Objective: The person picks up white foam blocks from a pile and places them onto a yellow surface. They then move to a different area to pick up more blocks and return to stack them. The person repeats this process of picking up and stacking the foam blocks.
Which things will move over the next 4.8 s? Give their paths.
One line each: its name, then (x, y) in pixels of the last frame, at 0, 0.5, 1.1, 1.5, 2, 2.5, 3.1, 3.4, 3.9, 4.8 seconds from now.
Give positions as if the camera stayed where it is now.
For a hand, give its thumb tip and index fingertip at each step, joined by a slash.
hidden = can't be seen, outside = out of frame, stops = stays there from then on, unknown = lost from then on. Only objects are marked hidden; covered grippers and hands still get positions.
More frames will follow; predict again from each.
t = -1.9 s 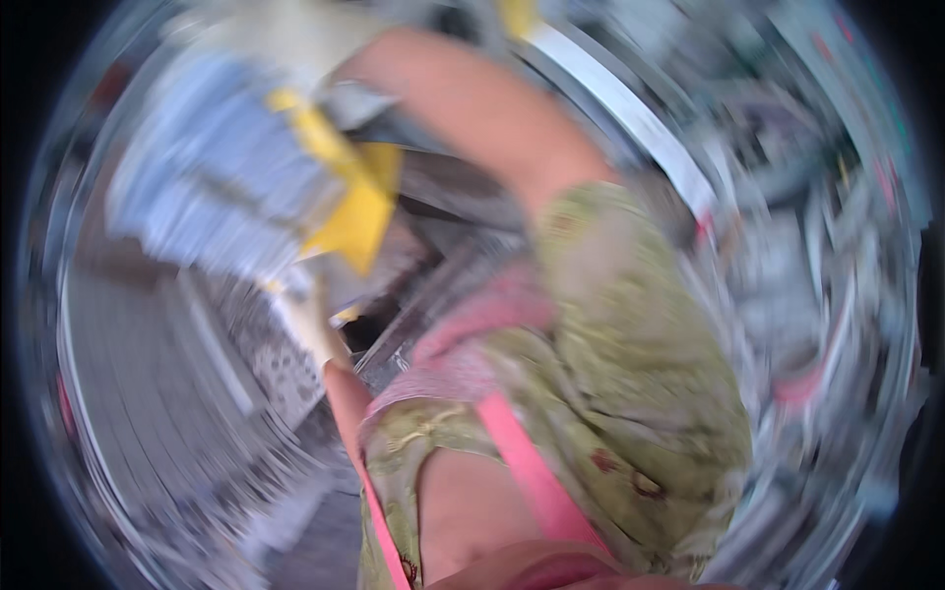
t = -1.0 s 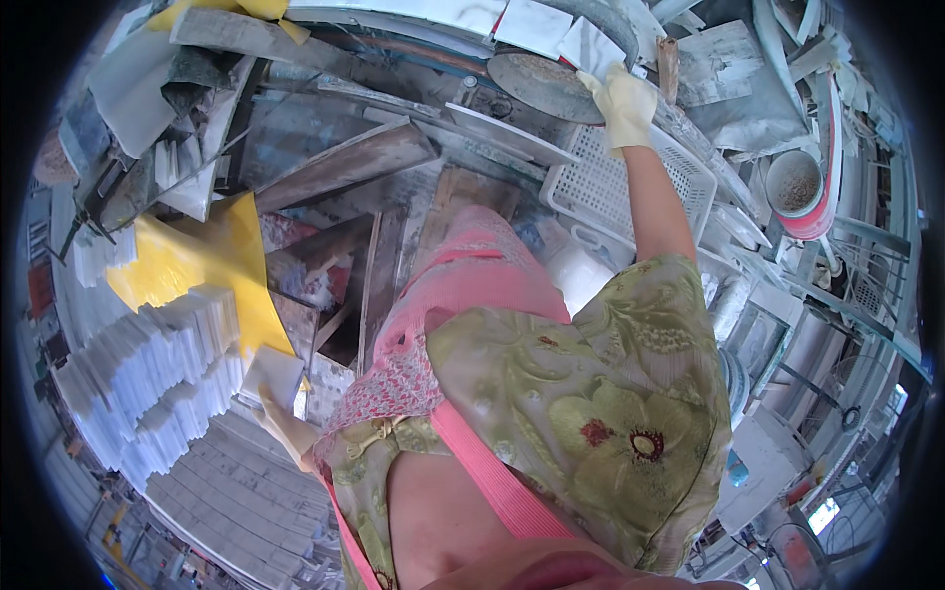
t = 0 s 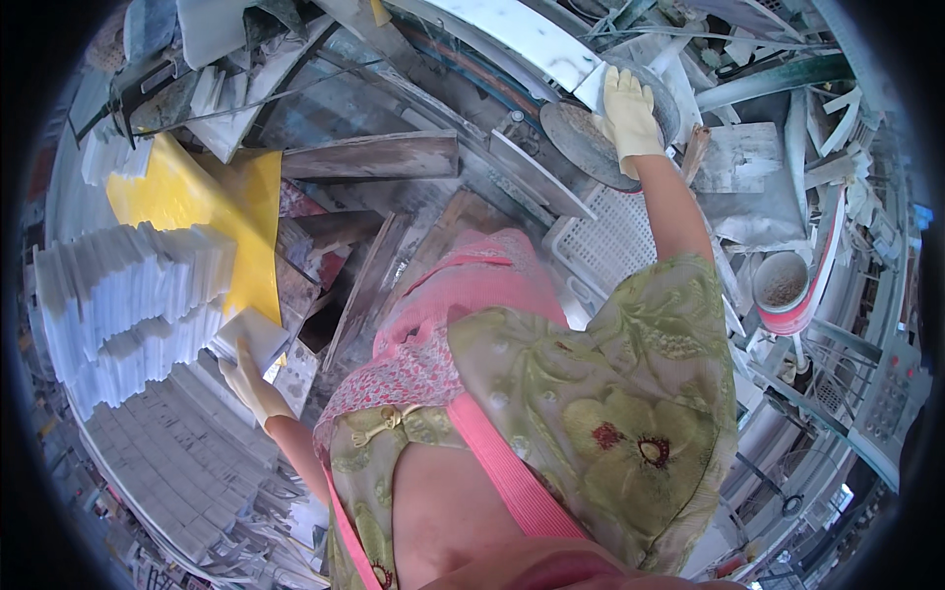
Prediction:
small bunch of white tiles: (602, 88) (520, 82) (274, 281) (270, 279) (260, 291) (241, 308) hidden hidden hidden hidden
small bunch of white tiles: hidden hidden hidden hidden hidden hidden (599, 87) (679, 86) (605, 89) (555, 24)
left hand: (236, 340)/(228, 341) (246, 323)/(227, 333) (240, 326)/(244, 333) (243, 323)/(247, 334) (243, 319)/(245, 330) (232, 327)/(249, 325) (240, 315)/(229, 322) (234, 313)/(223, 322) (251, 329)/(232, 335) (258, 322)/(236, 334)
right hand: (601, 115)/(614, 67) (514, 83)/(517, 74) (270, 276)/(269, 261) (265, 275)/(267, 264) (253, 296)/(262, 283) (252, 327)/(273, 311) (585, 90)/(594, 72) (643, 100)/(664, 75) (608, 105)/(600, 72) (542, 38)/(551, 30)

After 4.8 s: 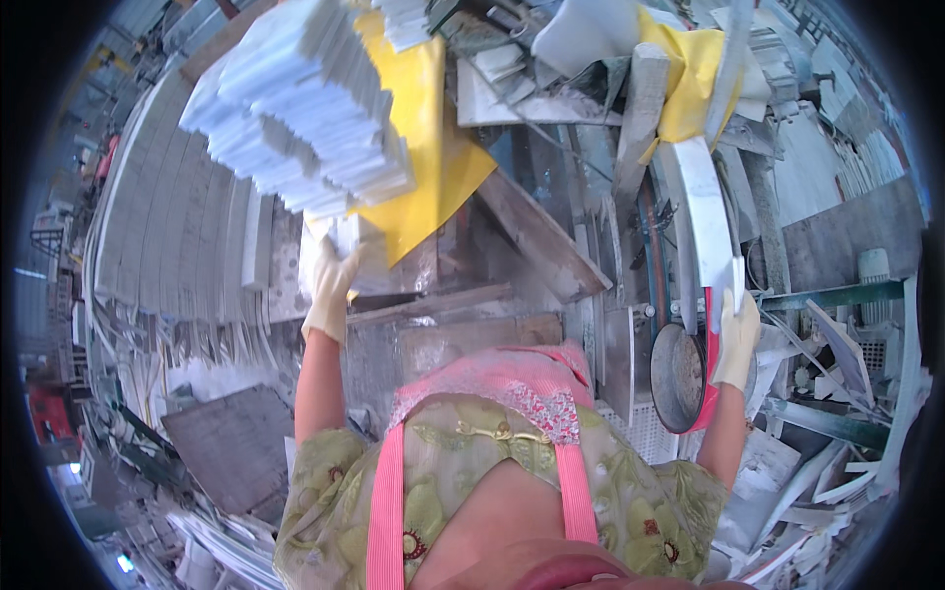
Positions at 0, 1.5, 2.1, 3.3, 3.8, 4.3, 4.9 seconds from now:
small bunch of white tiles: (737, 283) (385, 233) hidden hidden hidden hidden hidden
left hand: (364, 249)/(335, 233) (386, 251)/(344, 231) (386, 251)/(346, 223) (368, 240)/(331, 220) (361, 237)/(339, 239) (365, 239)/(333, 239) (357, 237)/(324, 238)
right hand: (722, 286)/(730, 283) (399, 234)/(382, 209) (393, 290)/(386, 207) (422, 278)/(429, 233) (701, 326)/(739, 297) (718, 335)/(748, 294) (708, 311)/(729, 292)

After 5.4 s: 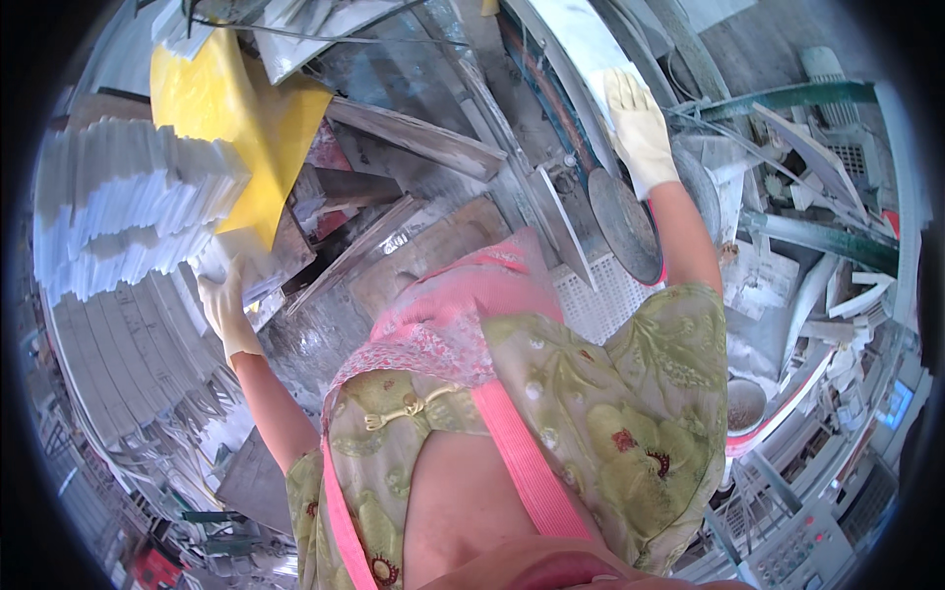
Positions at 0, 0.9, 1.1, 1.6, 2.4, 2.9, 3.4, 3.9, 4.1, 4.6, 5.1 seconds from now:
stack of white square tiles: (233, 260) (239, 248) (234, 252) (243, 239) (208, 356) (196, 405) (155, 391) (137, 328) (131, 283) (135, 202) (133, 215)
small bunch of white tiles: (617, 88) (262, 224) (246, 242) hidden hidden hidden hidden hidden hidden hidden hidden
left hand: (237, 256)/(208, 268) (250, 234)/(222, 254) (249, 240)/(236, 259) (260, 236)/(237, 251) (205, 366)/(214, 344) (194, 420)/(199, 401) (151, 400)/(161, 388) (133, 363)/(142, 348) (131, 321)/(136, 314) (146, 262)/(153, 251) (145, 268)/(147, 263)
right hand: (612, 115)/(611, 74) (254, 245)/(265, 218) (251, 279)/(251, 220) (282, 276)/(270, 224) (219, 360)/(201, 323) (194, 409)/(192, 390) (159, 392)/(159, 383) (134, 324)/(142, 323) (126, 280)/(135, 271) (127, 203)/(141, 189) (125, 215)/(138, 200)

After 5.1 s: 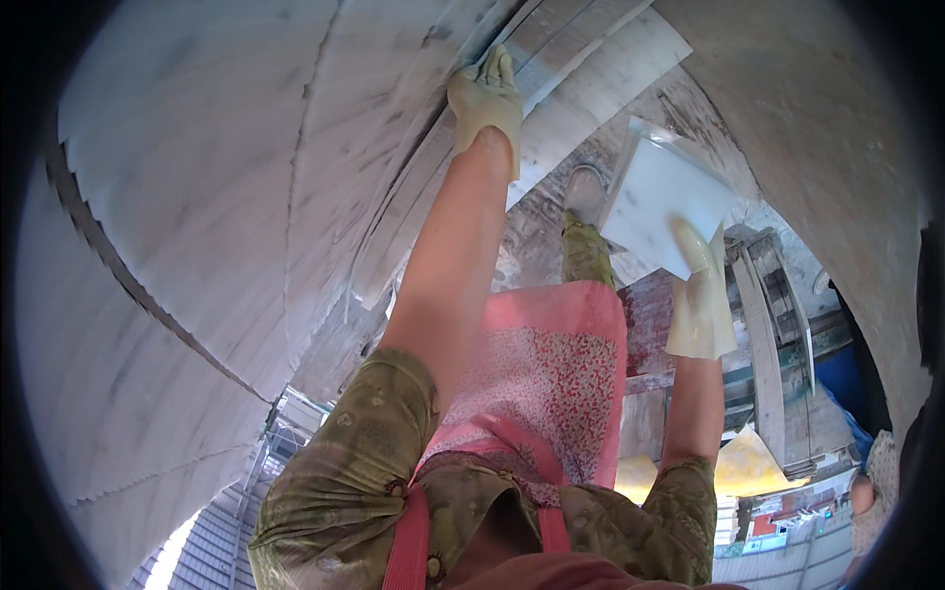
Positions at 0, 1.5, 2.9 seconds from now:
stack of white square tiles: (664, 202) outside outside
right hand: (679, 229)/(700, 193) outside outside

